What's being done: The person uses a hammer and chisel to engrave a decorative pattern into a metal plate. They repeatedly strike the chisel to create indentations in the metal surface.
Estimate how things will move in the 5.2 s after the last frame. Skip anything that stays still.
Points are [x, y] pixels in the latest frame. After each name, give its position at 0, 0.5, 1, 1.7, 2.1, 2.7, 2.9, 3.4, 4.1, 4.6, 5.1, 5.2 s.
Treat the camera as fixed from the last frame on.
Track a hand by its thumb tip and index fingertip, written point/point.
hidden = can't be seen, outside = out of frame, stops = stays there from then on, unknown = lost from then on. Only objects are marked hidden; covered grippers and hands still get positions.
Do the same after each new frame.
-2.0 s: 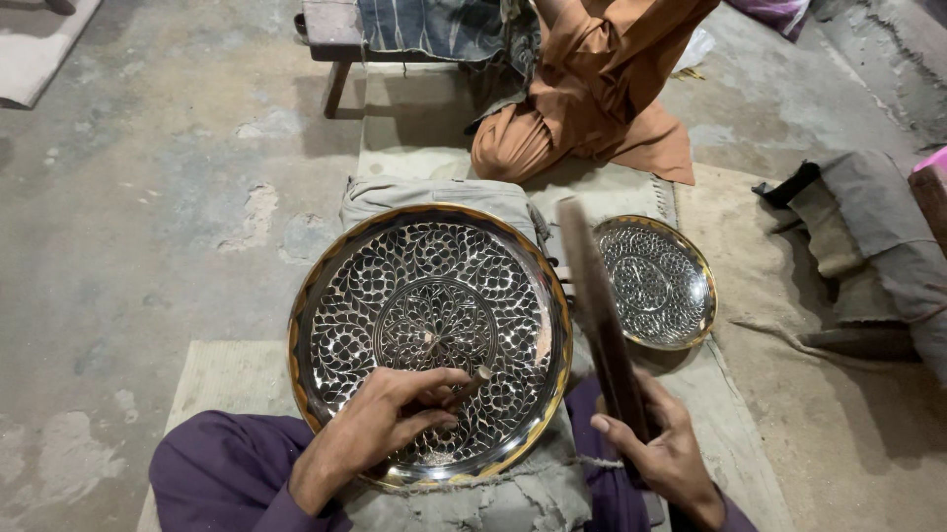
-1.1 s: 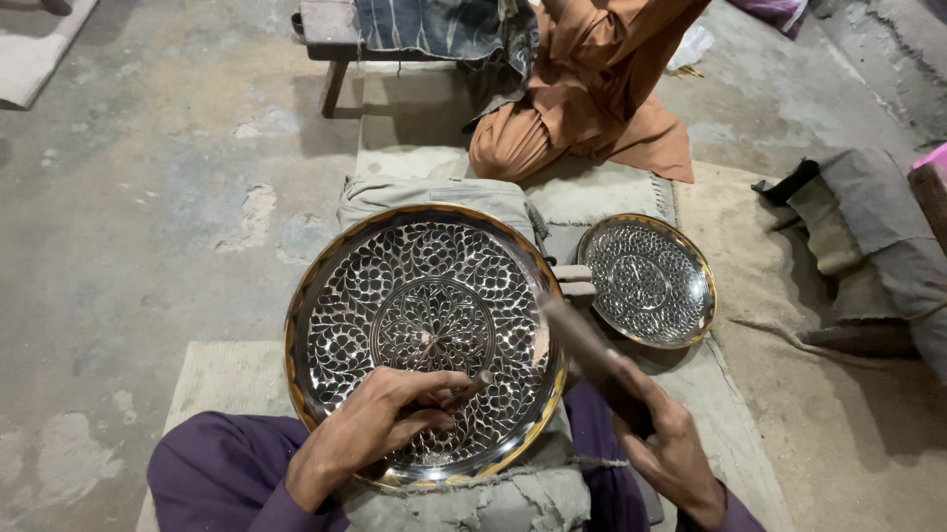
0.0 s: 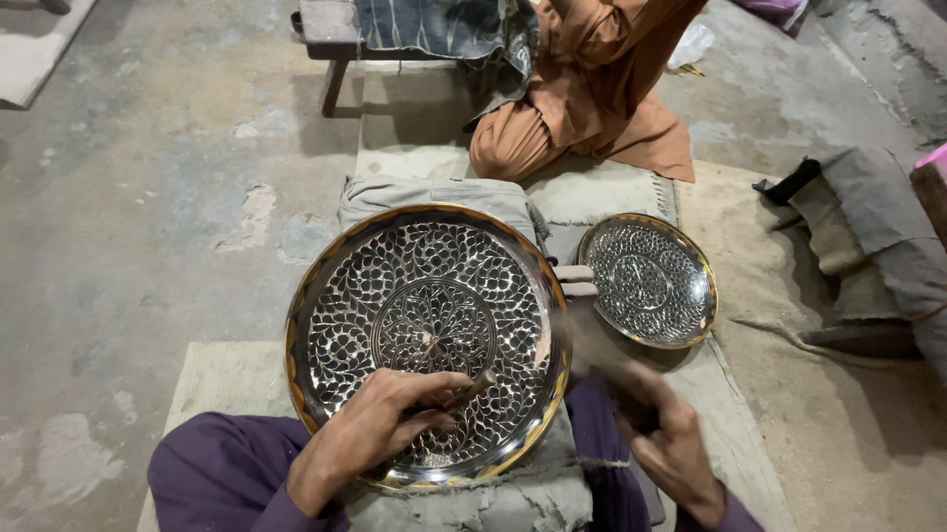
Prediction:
wooden mallet stick: [610, 369] [589, 393] [583, 379] [605, 383] [569, 401] [602, 392] [570, 394] [625, 377] [572, 394] [568, 401] [629, 381] [568, 401]
right hand: [620, 415]/[613, 371] [621, 426]/[612, 386] [615, 431]/[614, 366] [626, 435]/[611, 378] [625, 444]/[602, 389] [608, 429]/[609, 381] [606, 430]/[605, 389] [621, 424]/[618, 389] [632, 428]/[618, 380] [622, 430]/[615, 391] [637, 442]/[619, 391] [638, 446]/[618, 396]

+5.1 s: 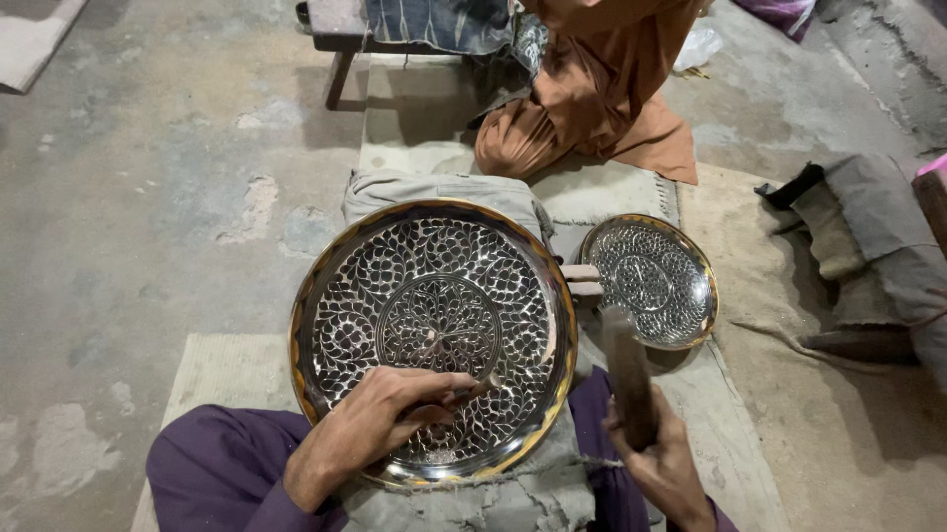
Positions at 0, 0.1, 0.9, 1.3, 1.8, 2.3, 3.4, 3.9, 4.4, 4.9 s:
wooden mallet stick: [629, 381] [567, 400] [726, 375] [691, 368] [591, 337] [580, 330] [583, 326] [597, 315] stops
small metal chisel: [473, 393] [469, 395] [448, 363] [422, 348] [444, 352] [456, 359] [461, 353] [463, 357] stops
left hand: [450, 419]/[476, 378] [452, 420]/[478, 375] [443, 395]/[451, 350] [421, 384]/[421, 332] [441, 381]/[445, 339] [447, 384]/[458, 345] [454, 386]/[461, 342] stops
right hand: [636, 442]/[618, 391] [636, 446]/[617, 396] [616, 448]/[639, 386] [579, 436]/[592, 402] [608, 405]/[618, 342] [614, 385]/[610, 316] [620, 371]/[603, 307] [628, 370]/[613, 306] [627, 372]/[605, 309] [629, 372]/[612, 314]

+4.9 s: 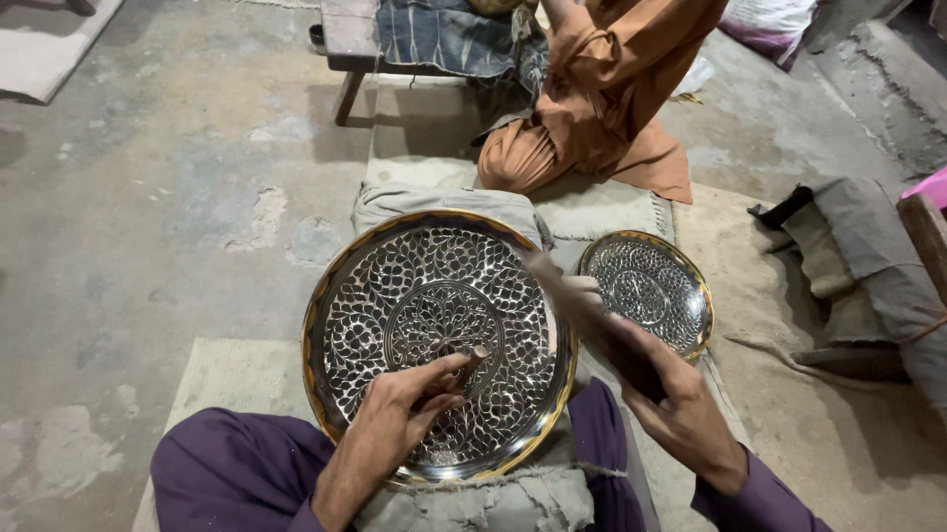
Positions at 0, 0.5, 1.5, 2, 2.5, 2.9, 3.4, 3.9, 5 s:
wooden mallet stick: [596, 328] [584, 353] [588, 363] [585, 365] [613, 320] [589, 361] [584, 361] [585, 345] [679, 367]
small metal chisel: [468, 371] [469, 372] [467, 373] [464, 373] [465, 368] [462, 371] [461, 371] [462, 377] [445, 361]
left hand: [452, 401]/[465, 353] [456, 403]/[466, 357] [452, 402]/[461, 359] [450, 402]/[459, 356] [451, 401]/[458, 357] [451, 401]/[459, 355] [451, 403]/[456, 355] [445, 404]/[457, 359] [439, 390]/[444, 348]
right hand: [627, 383]/[610, 326] [624, 377]/[599, 326] [626, 385]/[601, 336] [623, 389]/[591, 333] [624, 376]/[609, 322] [624, 377]/[593, 328] [623, 383]/[590, 325] [609, 384]/[595, 325] [600, 448]/[619, 371]

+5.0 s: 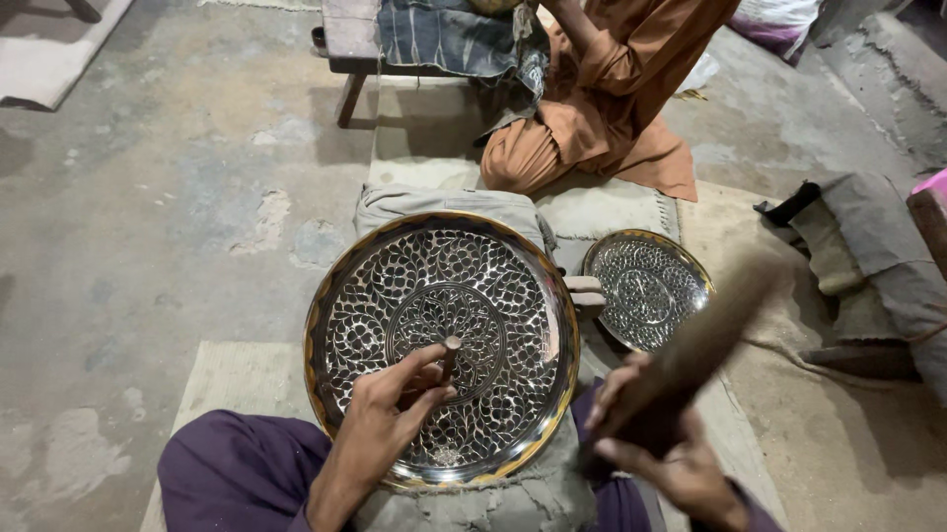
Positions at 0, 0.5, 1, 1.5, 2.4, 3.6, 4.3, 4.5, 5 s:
wooden mallet stick: [684, 366] [594, 319] [582, 347] [585, 351] [579, 343] [587, 331] [632, 358] [617, 339] [619, 358]
small metal chisel: [448, 362] [462, 363] [462, 367] [461, 367] [461, 368] [463, 362] [480, 382] stops
left hand: [442, 391]/[447, 349] [450, 391]/[462, 348] [447, 392]/[460, 350] [447, 393]/[459, 352] [454, 392]/[464, 354] [452, 392]/[459, 348] [464, 414]/[484, 372] stops
right hand: [605, 449]/[623, 372] [602, 401]/[612, 331] [612, 362]/[583, 316] [614, 370]/[586, 318] [625, 389]/[606, 323] [621, 377]/[600, 313] [572, 446]/[577, 404] [611, 411]/[626, 354] [633, 413]/[627, 354]

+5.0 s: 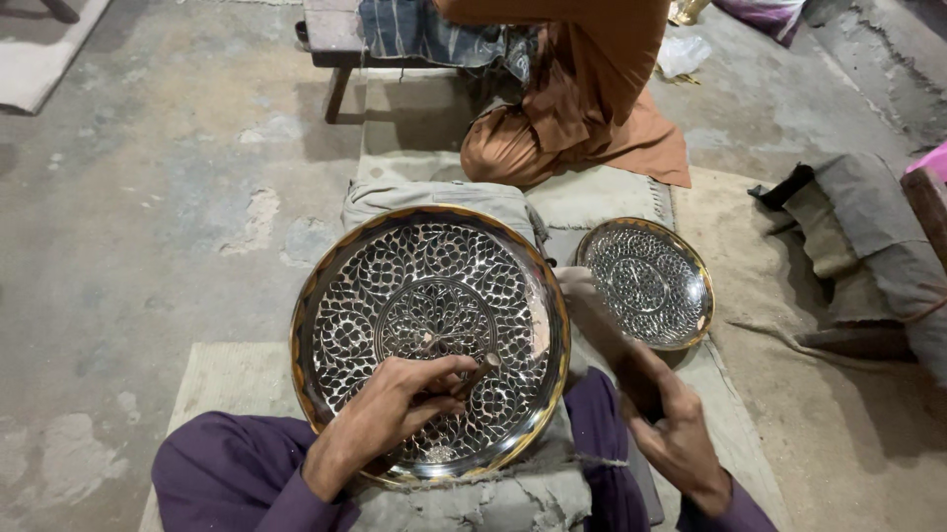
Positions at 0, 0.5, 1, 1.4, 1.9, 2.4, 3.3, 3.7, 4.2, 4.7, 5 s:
wooden mallet stick: [614, 347] [593, 366] [591, 381] [611, 356] [595, 378] [593, 384] [615, 374] [593, 392] [590, 395] [643, 362] [613, 394]
right hand: [629, 401]/[622, 343] [623, 400]/[612, 340] [629, 406]/[603, 352] [624, 400]/[616, 341] [621, 404]/[602, 345] [629, 410]/[610, 360] [624, 412]/[622, 359] [630, 420]/[609, 369] [623, 415]/[615, 361] [625, 417]/[621, 360] [620, 419]/[621, 367]

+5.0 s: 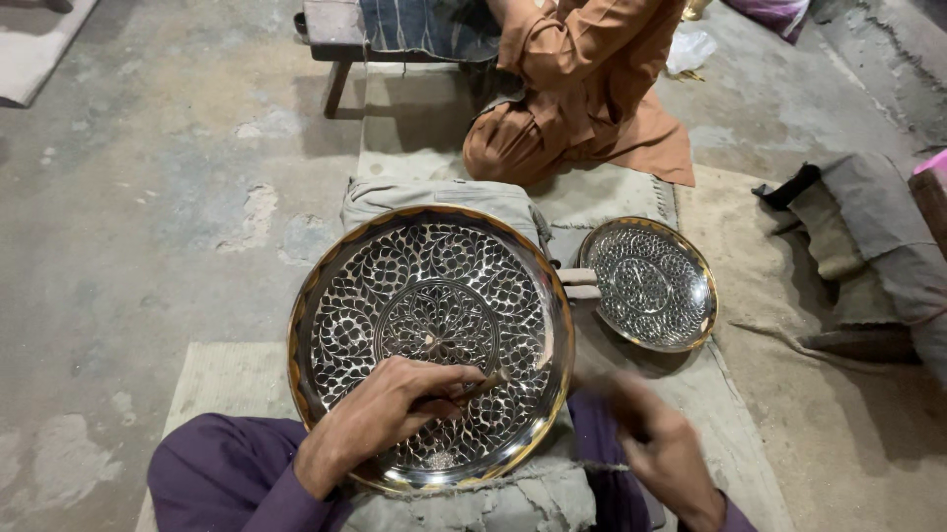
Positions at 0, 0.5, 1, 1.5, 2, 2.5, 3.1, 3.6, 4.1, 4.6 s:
wooden mallet stick: [614, 396] [643, 378] [638, 377] [745, 403] [625, 349] [585, 373] [582, 398] [629, 388] [604, 394] [591, 408]
left hand: [458, 416]/[483, 371] [460, 415]/[487, 371] [457, 411]/[482, 370] [459, 421]/[476, 374] [457, 422]/[470, 374] [459, 432]/[477, 383] [459, 432]/[483, 383] stops
right hand: [622, 421]/[623, 369] [638, 431]/[624, 368] [635, 437]/[619, 375] [613, 465]/[644, 397] [605, 431]/[614, 391] [606, 434]/[610, 377] [626, 435]/[606, 377] [628, 438]/[613, 393] [627, 430]/[625, 389] [634, 441]/[621, 398]

